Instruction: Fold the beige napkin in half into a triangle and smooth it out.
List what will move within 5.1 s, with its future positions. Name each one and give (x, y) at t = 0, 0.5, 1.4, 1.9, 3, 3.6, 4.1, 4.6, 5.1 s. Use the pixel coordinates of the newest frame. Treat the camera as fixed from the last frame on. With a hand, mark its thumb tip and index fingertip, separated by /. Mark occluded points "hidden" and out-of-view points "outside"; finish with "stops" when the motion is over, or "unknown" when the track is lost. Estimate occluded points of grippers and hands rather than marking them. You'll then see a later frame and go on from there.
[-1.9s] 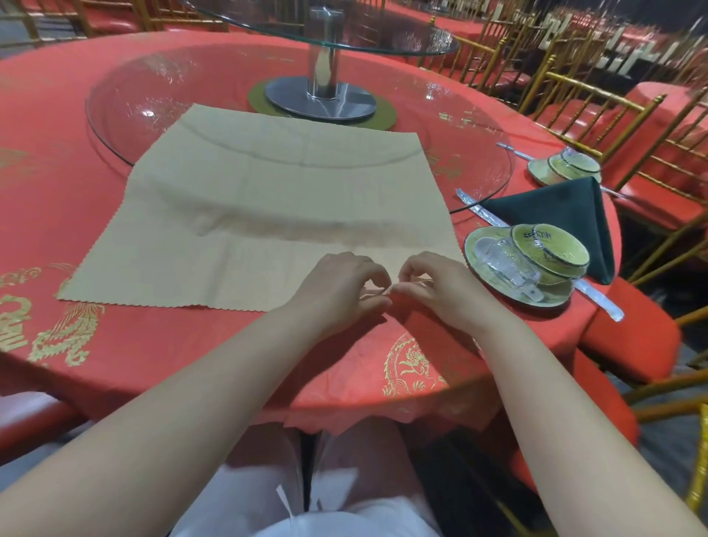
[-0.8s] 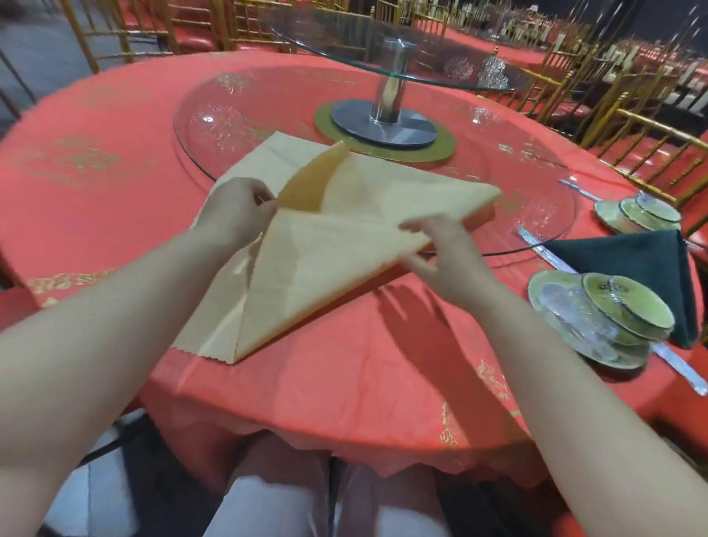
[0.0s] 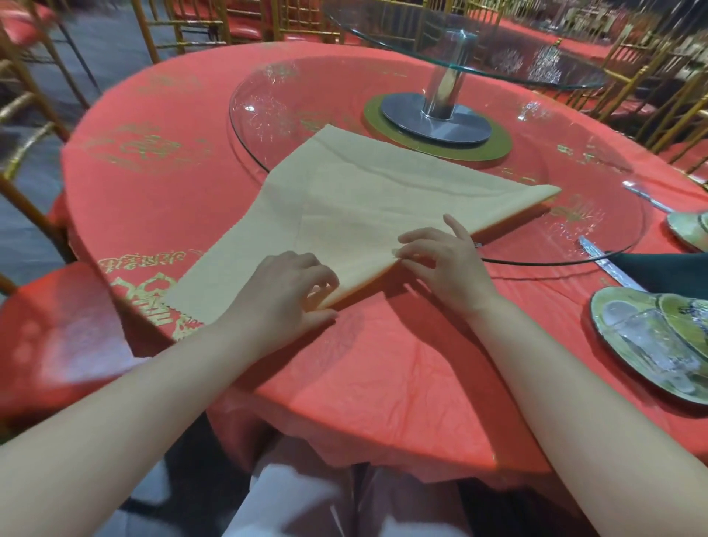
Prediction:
beige cloth napkin: (348, 216) (351, 215) (369, 270) (372, 257) (384, 241) (379, 239) (394, 240) stops
left hand: (336, 316)/(331, 292) (275, 289)/(282, 290) (312, 331)/(335, 300) (327, 314)/(352, 286) (324, 261)/(325, 211) (300, 256)/(292, 220) (265, 244)/(263, 210) (234, 237)/(223, 205) (216, 222)/(182, 183)
right hand: (401, 260)/(398, 255) (447, 257)/(441, 251) (500, 390)/(498, 387) (442, 253)/(461, 231) (475, 210)/(473, 201) (466, 202)/(467, 193) (275, 303)/(286, 251) (250, 289)/(254, 249) (250, 286)/(259, 245)

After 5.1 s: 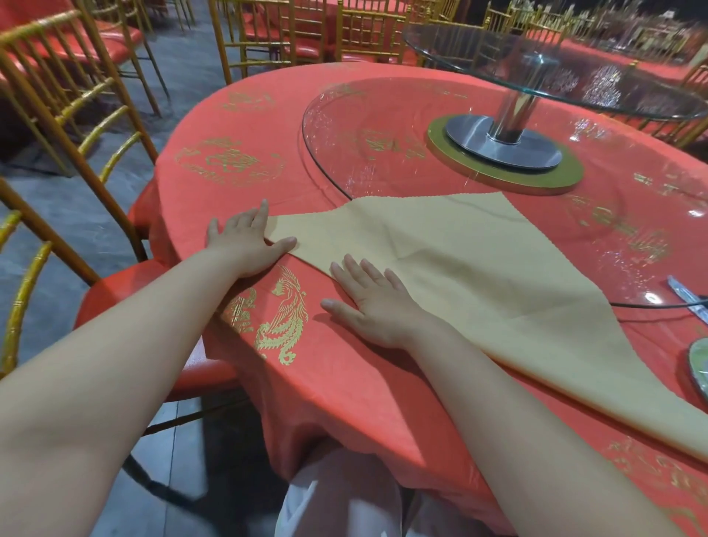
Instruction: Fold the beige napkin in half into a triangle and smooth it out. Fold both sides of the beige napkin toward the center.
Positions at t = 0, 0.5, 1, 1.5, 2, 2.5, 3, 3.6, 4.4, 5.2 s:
beige cloth napkin: (470, 271) (471, 272) (472, 268) (474, 269) (484, 283) (489, 282) (484, 280) (500, 296) (492, 315) (473, 309)
left hand: (291, 237)/(262, 197) (333, 242)/(338, 226) (373, 288)/(353, 242) (474, 306)/(463, 279) (479, 340)/(464, 297) (602, 404)/(592, 351) (604, 410)/(587, 357) (585, 396)/(603, 373) (572, 427)/(548, 362) (533, 397)/(527, 350)
right hand: (325, 303)/(332, 262) (324, 304)/(342, 255) (396, 347)/(404, 287) (439, 367)/(450, 301) (645, 449)/(606, 377) (648, 448)/(616, 380) (703, 465)/(678, 422) outside (599, 284)/(593, 288) (579, 266)/(599, 257)

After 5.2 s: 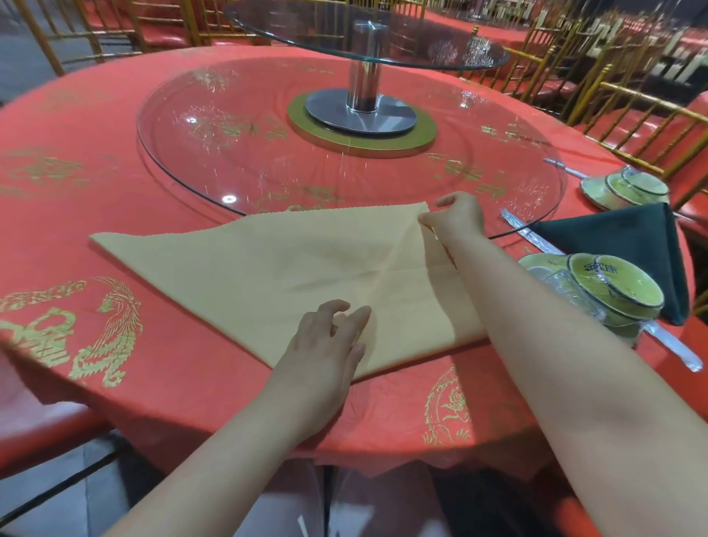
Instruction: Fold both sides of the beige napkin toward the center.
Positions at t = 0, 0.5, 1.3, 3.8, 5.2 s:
beige cloth napkin: (326, 277) (328, 276) (328, 276) (374, 294) (412, 310)
left hand: (362, 346)/(369, 303) (354, 355)/(361, 324) (358, 391)/(366, 313) (265, 240)/(269, 232) (412, 208)/(406, 197)
right hand: (421, 216)/(437, 204) (409, 217)/(426, 205) (464, 330)/(466, 286) (363, 379)/(364, 382) (406, 389)/(417, 409)

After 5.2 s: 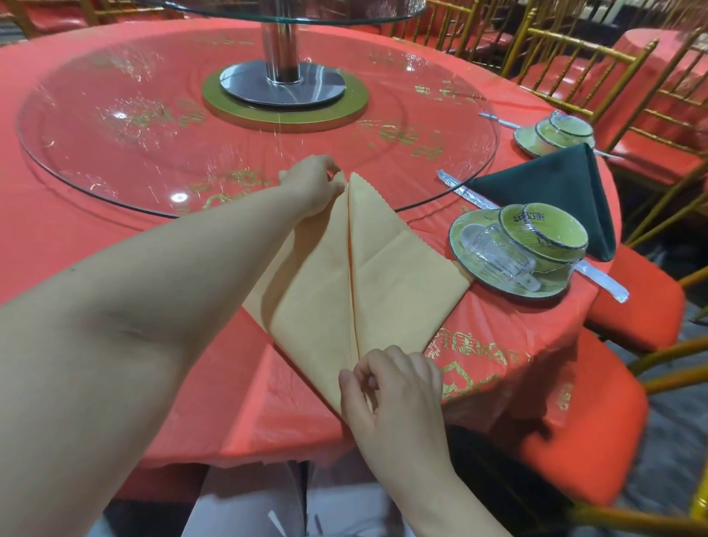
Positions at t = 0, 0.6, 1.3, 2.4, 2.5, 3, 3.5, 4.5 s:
left hand: (343, 181)/(336, 170) (336, 178)/(334, 152) (324, 359)/(325, 290) (202, 257)/(199, 216) (255, 281)/(263, 251) (354, 405)/(354, 325) (374, 397)/(348, 321) (373, 412)/(375, 328)
right hand: (347, 371)/(360, 389) (348, 374)/(364, 391) (320, 398)/(323, 384) (324, 401)/(303, 380) (355, 377)/(324, 368) (367, 400)/(356, 400) (353, 389)/(357, 377) (404, 315)/(384, 280)

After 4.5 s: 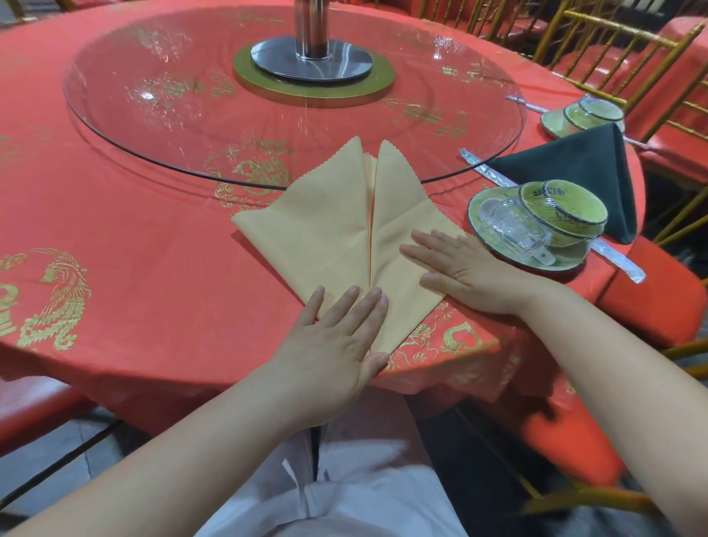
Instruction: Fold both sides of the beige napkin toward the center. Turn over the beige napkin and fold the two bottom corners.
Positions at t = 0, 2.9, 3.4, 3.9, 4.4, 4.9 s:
beige cloth napkin: (363, 238) (343, 320) (333, 326) stops
left hand: (386, 351)/(391, 284) (324, 216)/(325, 213) (342, 226)/(353, 203) (346, 236)/(354, 204) (346, 237)/(354, 204) (337, 236)/(345, 204)
right hand: (419, 277)/(401, 246) (374, 217)/(390, 230) (367, 227)/(373, 211) (370, 272)/(383, 231) (383, 282)/(409, 228) (335, 251)/(347, 211)

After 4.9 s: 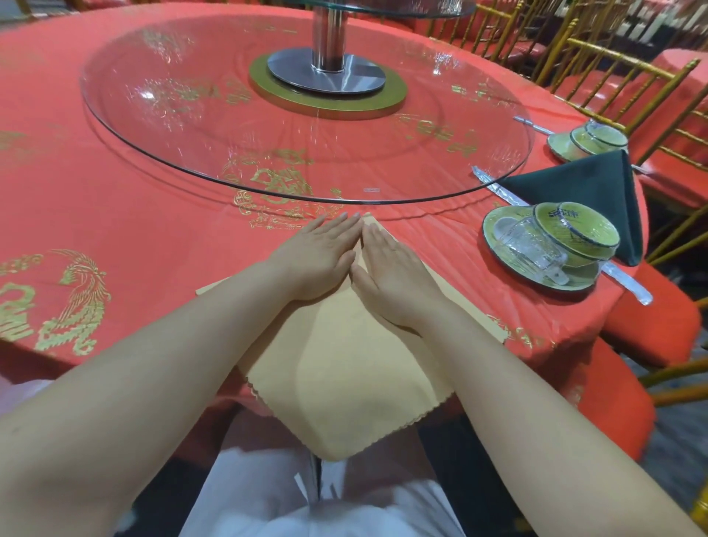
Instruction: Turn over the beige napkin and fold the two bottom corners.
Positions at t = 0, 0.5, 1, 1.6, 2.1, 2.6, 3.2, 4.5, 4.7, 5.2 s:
left hand: (356, 247)/(364, 216) (268, 333)/(278, 262) (285, 403)/(294, 365) (276, 395)/(268, 388) (298, 369)/(289, 366) (307, 255)/(285, 271) (278, 262)/(269, 241) (322, 291)/(317, 246) (323, 294)/(315, 248) (310, 393)/(319, 352)
right hand: (354, 263)/(366, 223) (352, 269)/(367, 229) (377, 419)/(368, 357) (409, 400)/(412, 382) (412, 375)/(424, 373) (410, 313)/(417, 288) (431, 273)/(438, 284) (341, 313)/(336, 269) (401, 312)/(389, 268) (406, 419)/(397, 363)

